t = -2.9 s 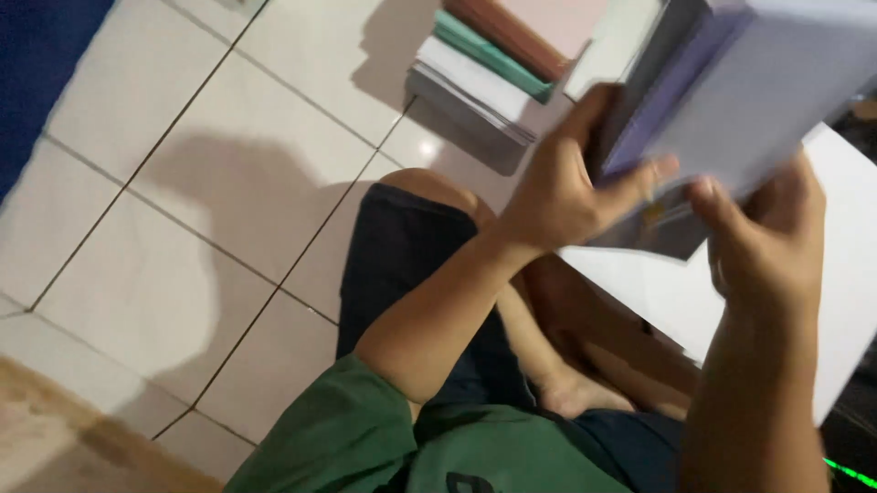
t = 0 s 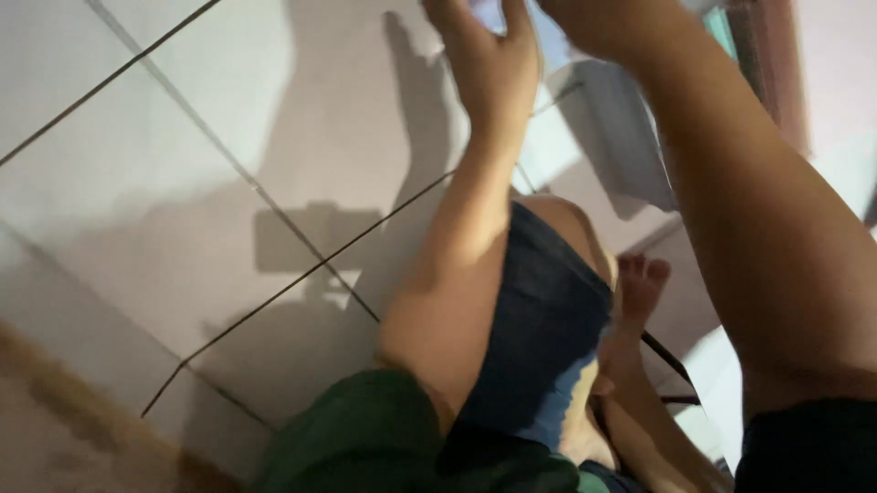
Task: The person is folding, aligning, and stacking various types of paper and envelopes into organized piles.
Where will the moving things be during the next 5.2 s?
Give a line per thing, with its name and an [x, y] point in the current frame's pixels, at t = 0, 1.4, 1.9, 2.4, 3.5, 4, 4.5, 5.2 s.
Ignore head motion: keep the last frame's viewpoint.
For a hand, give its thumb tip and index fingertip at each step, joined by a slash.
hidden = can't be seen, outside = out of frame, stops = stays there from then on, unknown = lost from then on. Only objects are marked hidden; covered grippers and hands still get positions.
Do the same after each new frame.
stack of purple folded cards: [528, 27] outside stops
stack of pink sheets with brown edges: [815, 68] [763, 39] [782, 38] [779, 33] outside outside outside outside
white lap table: [793, 280] [793, 280] [793, 280] [793, 280] [727, 278] [743, 242] [769, 229] [716, 305]
right hand: [520, 8]/outside [731, 90]/[834, 15] [751, 92]/[834, 17] [751, 72]/[802, 26] [709, 396]/[790, 351] [794, 349]/[836, 331] [784, 329]/[830, 308] [678, 413]/[763, 373]

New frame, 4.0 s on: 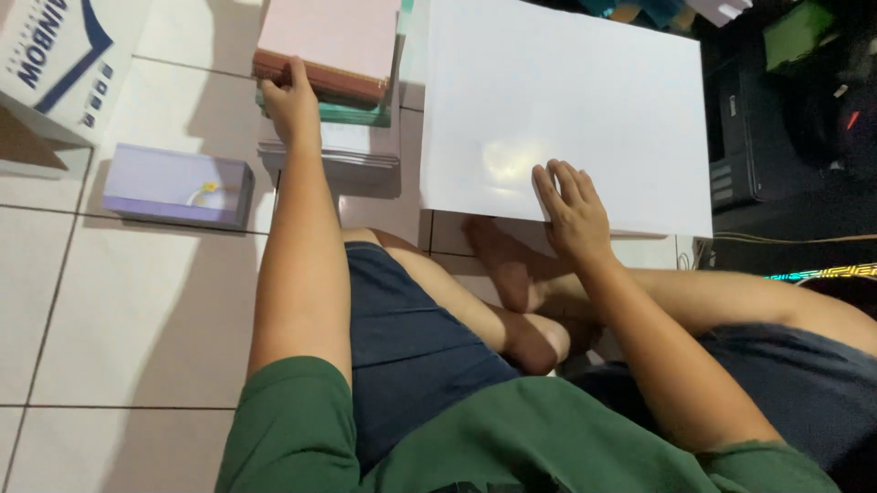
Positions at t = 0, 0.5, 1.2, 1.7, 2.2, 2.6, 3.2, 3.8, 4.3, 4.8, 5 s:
stack of pink sheets with brown edges: [329, 37] [334, 36] [332, 9] [329, 11] outside outside outside [677, 283] [697, 225] [706, 237] [704, 240]
white lap table: [567, 120] [570, 104] [588, 183] [610, 188] [593, 180] [598, 169] [646, 197] stops
left hand: [295, 60]/[293, 79] [293, 67]/[288, 84] [284, 28]/[257, 64] [281, 26]/[260, 52] [286, 9]/[258, 42] outside/[256, 27] outside [536, 239]/[530, 197] [572, 229]/[576, 164] [583, 232]/[594, 195] [596, 230]/[582, 199]
right hand: [547, 196]/[539, 167] [545, 185]/[533, 153] [539, 303]/[521, 237] [535, 282]/[513, 240] [503, 283]/[505, 223] [523, 275]/[505, 218] [509, 273]/[490, 218] [693, 279]/[629, 261] [622, 276]/[655, 235] [632, 262]/[644, 234] [632, 269]/[631, 240]

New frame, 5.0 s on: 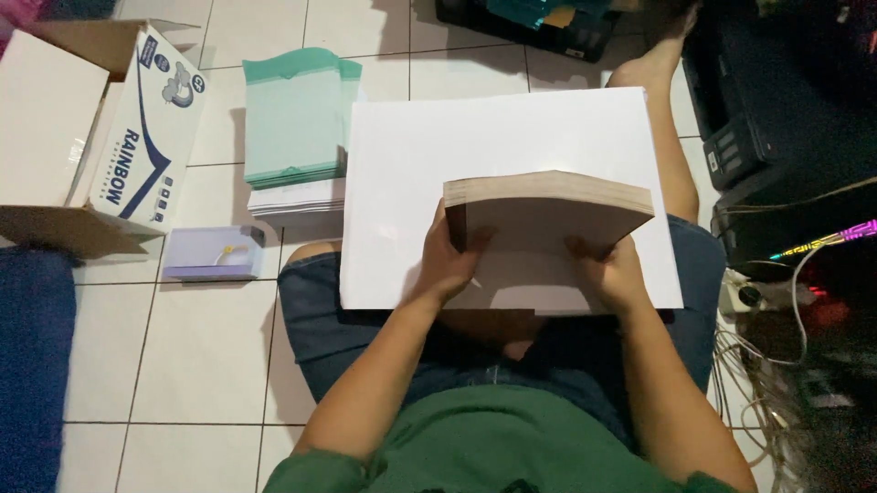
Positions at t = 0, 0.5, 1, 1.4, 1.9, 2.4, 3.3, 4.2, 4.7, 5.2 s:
stack of pink sheets with brown edges: [548, 222] [580, 230] [575, 235] stops
yellow and pink folding card: hidden hidden hidden [571, 233] [550, 234] [535, 231] [529, 237] [536, 253] [524, 265] [420, 227]
left hand: [494, 235]/[481, 212] [534, 229]/[501, 206] [573, 272]/[583, 236] [567, 274]/[583, 241] [539, 246]/[535, 187] [544, 247]/[555, 209] [550, 240]/[561, 202] [575, 220]/[577, 181] [536, 344]/[579, 294] [434, 274]/[467, 244]
right hand: [580, 255]/[581, 227] [615, 243]/[623, 221] [608, 242]/[620, 221] [614, 246]/[644, 211] [603, 266]/[568, 246] [551, 247]/[559, 204] [561, 267]/[564, 222] [581, 249]/[582, 207] [604, 243]/[595, 202] [606, 239]/[600, 196]

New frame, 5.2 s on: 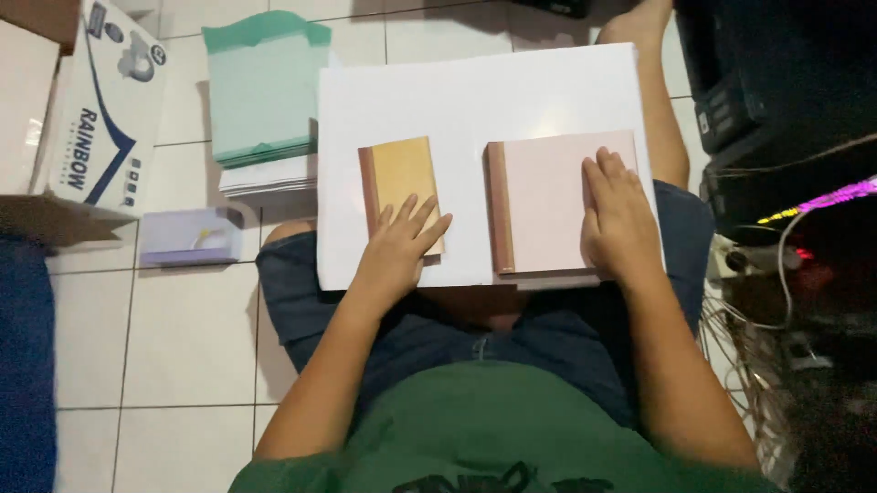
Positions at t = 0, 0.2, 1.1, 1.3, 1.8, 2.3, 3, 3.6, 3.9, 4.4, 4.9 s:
yellow and pink folding card: [401, 201] [396, 207] [381, 218] stops
yellow and pink folding card: hidden hidden hidden hidden [560, 195] [565, 198] [537, 203] [516, 206] stops
left hand: [419, 249]/[451, 216] [425, 262]/[444, 224] [570, 218]/[567, 171] [569, 217]/[561, 171] [564, 213]/[558, 173] [565, 213]/[561, 171] [530, 192]/[536, 164] [542, 203]/[548, 167] [539, 204]/[545, 165] [536, 209]/[536, 162] [531, 207]/[538, 162]
right hand: [595, 206]/[587, 161] [591, 205]/[582, 158] [583, 202]/[584, 161] [603, 200]/[631, 168] [623, 211]/[625, 184] [632, 211]/[636, 182] [567, 233]/[557, 210] [568, 248]/[547, 211] [566, 231]/[545, 187] [551, 224]/[550, 181] [552, 217]/[549, 173]

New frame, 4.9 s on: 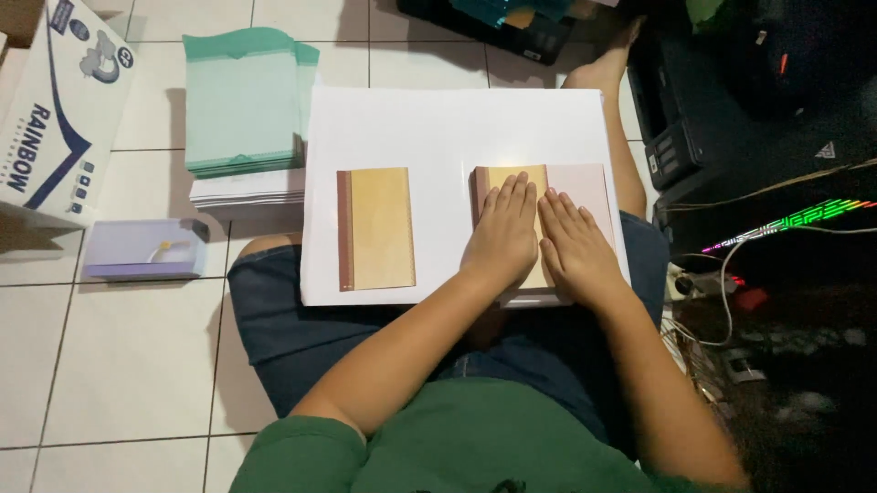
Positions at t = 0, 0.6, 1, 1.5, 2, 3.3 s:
yellow and pink folding card: [511, 227] [514, 231] [515, 239] [513, 240] [492, 254] [389, 235]
left hand: [525, 229]/[533, 186] [534, 221]/[557, 186] [538, 215]/[555, 178] [553, 228]/[563, 198] [498, 306]/[527, 267] [567, 257]/[575, 216]
right hand: [542, 239]/[541, 198] [548, 258]/[557, 216] [552, 252]/[556, 211] [561, 249]/[566, 209] [568, 252]/[567, 210] [577, 254]/[582, 212]

